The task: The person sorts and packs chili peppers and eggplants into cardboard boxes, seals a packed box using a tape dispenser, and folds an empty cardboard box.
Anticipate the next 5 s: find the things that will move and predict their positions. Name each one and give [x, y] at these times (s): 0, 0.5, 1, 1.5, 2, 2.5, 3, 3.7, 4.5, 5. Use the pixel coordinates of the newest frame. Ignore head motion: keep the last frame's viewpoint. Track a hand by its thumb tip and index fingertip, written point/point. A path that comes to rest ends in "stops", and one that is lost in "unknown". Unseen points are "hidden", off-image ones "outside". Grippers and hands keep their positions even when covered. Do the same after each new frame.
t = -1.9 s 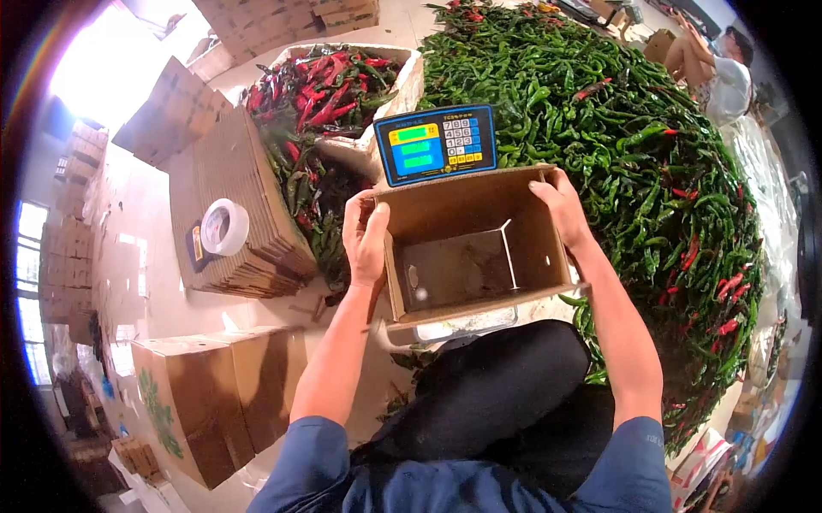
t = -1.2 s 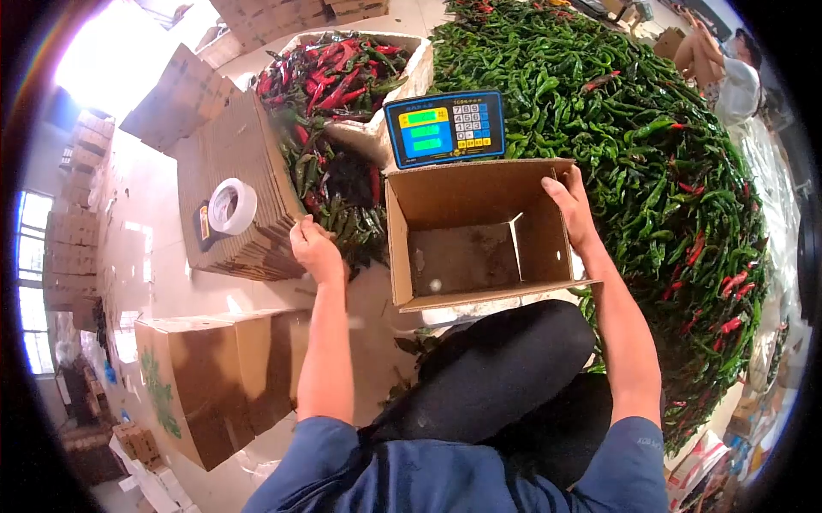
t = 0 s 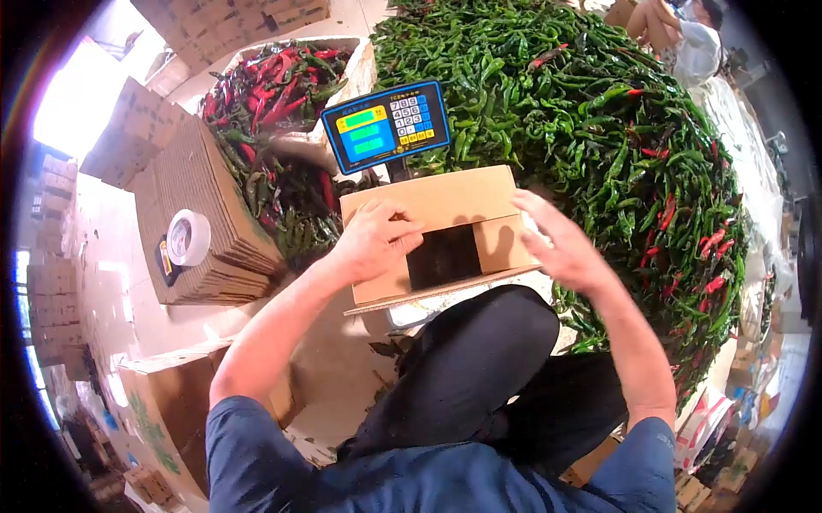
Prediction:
yellow tape dispenser: hidden [528, 315] [528, 315] [517, 319] [576, 172] [498, 206] [521, 224] [513, 221] [501, 213] [497, 208]
left hand: [415, 242]/[419, 225] [401, 231]/[384, 192] [475, 216]/[456, 174] [478, 216]/[459, 175] [477, 214]/[467, 177] [466, 216]/[456, 177] [409, 192]/[421, 190] [389, 196]/[412, 198] [384, 184]/[404, 188] [386, 190]/[397, 186]
right hand: [515, 244]/[515, 200] [488, 190]/[509, 159] [514, 242]/[519, 228] [522, 315]/[525, 311] [579, 202]/[586, 168] [505, 219]/[515, 186] [497, 231]/[506, 198] [487, 225]/[492, 188] [490, 226]/[501, 189] [490, 217]/[503, 197]

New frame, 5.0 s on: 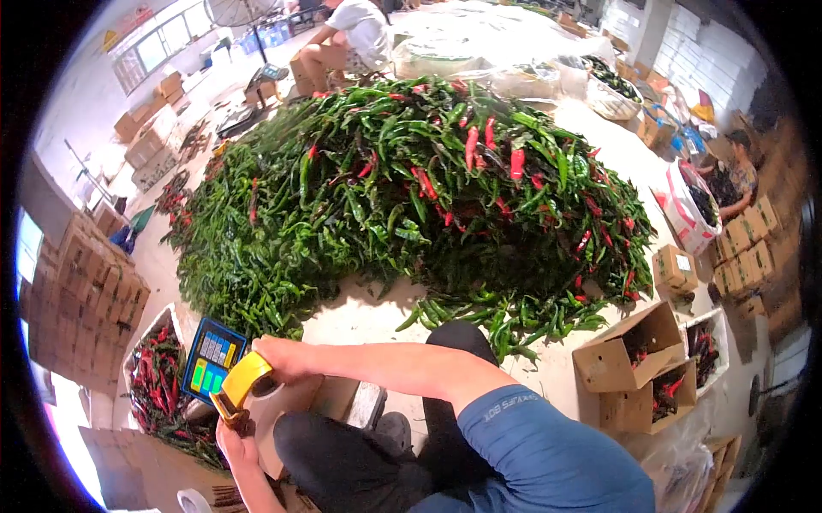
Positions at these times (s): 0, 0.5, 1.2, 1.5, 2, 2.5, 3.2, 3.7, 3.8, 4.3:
yellow tape dispenser: [245, 383] [237, 383] [233, 417] [235, 423] [241, 423] [256, 407] [258, 406] [250, 413] [249, 413] [242, 412]
left hand: [226, 411]/[229, 403] [175, 451]/[180, 456] [223, 481]/[231, 481] [230, 488]/[236, 488] [268, 459]/[275, 458] [258, 454]/[260, 449] [251, 462]/[219, 447] [265, 452]/[222, 434] [264, 453]/[226, 432] [267, 451]/[236, 432]
right hand: [262, 382]/[261, 362] [265, 366]/[258, 355] [265, 380]/[248, 364] [266, 389]/[248, 374] [269, 394]/[250, 377] [278, 376]/[255, 359] [274, 377]/[268, 358] [269, 383]/[259, 370] [269, 384]/[258, 369] [273, 382]/[236, 367]

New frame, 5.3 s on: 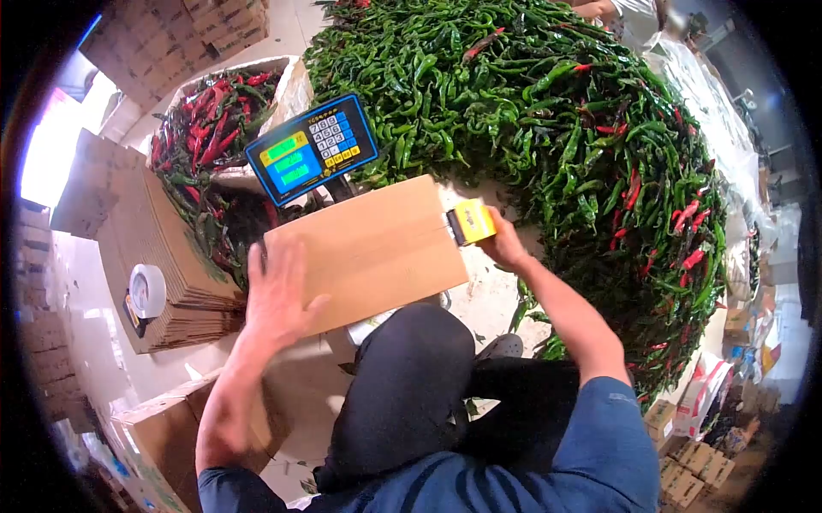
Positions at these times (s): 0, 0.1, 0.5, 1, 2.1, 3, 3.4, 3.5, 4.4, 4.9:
brown cardboard box with green print: [367, 254] [356, 253] [362, 262] [401, 253] [371, 256] [354, 240] [355, 229] [359, 251] [378, 268] [378, 272]
yellow tape dispenser: [473, 223] [458, 224] [448, 224] [443, 237] [484, 273] stops
left hand: [329, 296]/[304, 239] [384, 279]/[359, 219] [468, 248]/[445, 180] [458, 245]/[463, 192] [412, 216]/[408, 182] [301, 274]/[319, 270] [283, 293]/[304, 292] [294, 308]/[313, 310] [318, 359]/[311, 352] [317, 361]/[305, 363]
right hand: [473, 229]/[476, 209] [461, 235]/[465, 210] [457, 242]/[449, 211] [440, 243]/[436, 229] [411, 189]/[413, 167] [440, 219]/[429, 237] [451, 217]/[438, 206] [453, 242]/[444, 233] [457, 279]/[456, 264] [460, 285]/[462, 273]

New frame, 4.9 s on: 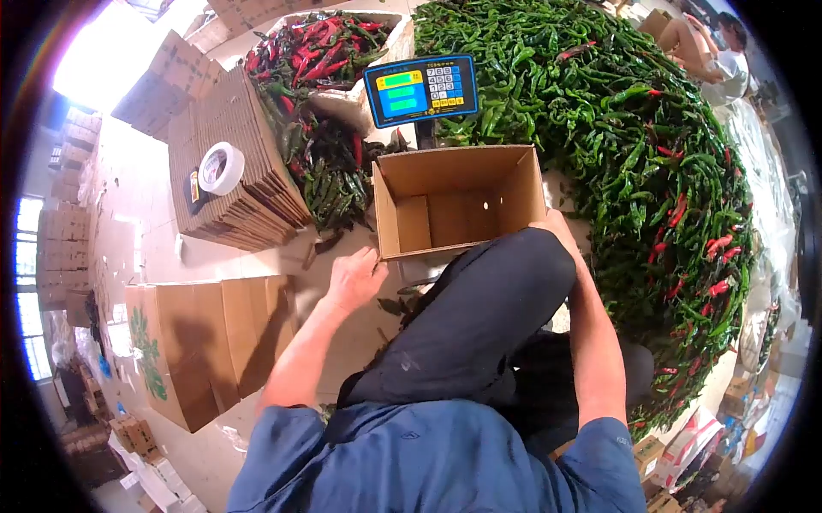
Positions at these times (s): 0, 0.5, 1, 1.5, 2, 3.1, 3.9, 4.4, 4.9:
brown cardboard box with green print: [459, 203] [461, 204] [462, 206] [457, 202] [453, 199] [422, 186] [425, 192] stops
left hand: [382, 264]/[371, 264] [385, 277]/[378, 281] [382, 280]/[375, 284] [387, 272]/[376, 273] [374, 337]/[370, 326] [374, 198]/[373, 191] [581, 276]/[595, 259] [600, 265]/[601, 250] [598, 264]/[601, 251]
right hand: [529, 228]/[531, 223] [528, 226]/[531, 222] [525, 223]/[526, 219] [530, 222]/[532, 218] [528, 222]/[536, 219] [535, 214]/[530, 206] [618, 262]/[616, 267] [600, 255]/[598, 259] [592, 255]/[595, 250]

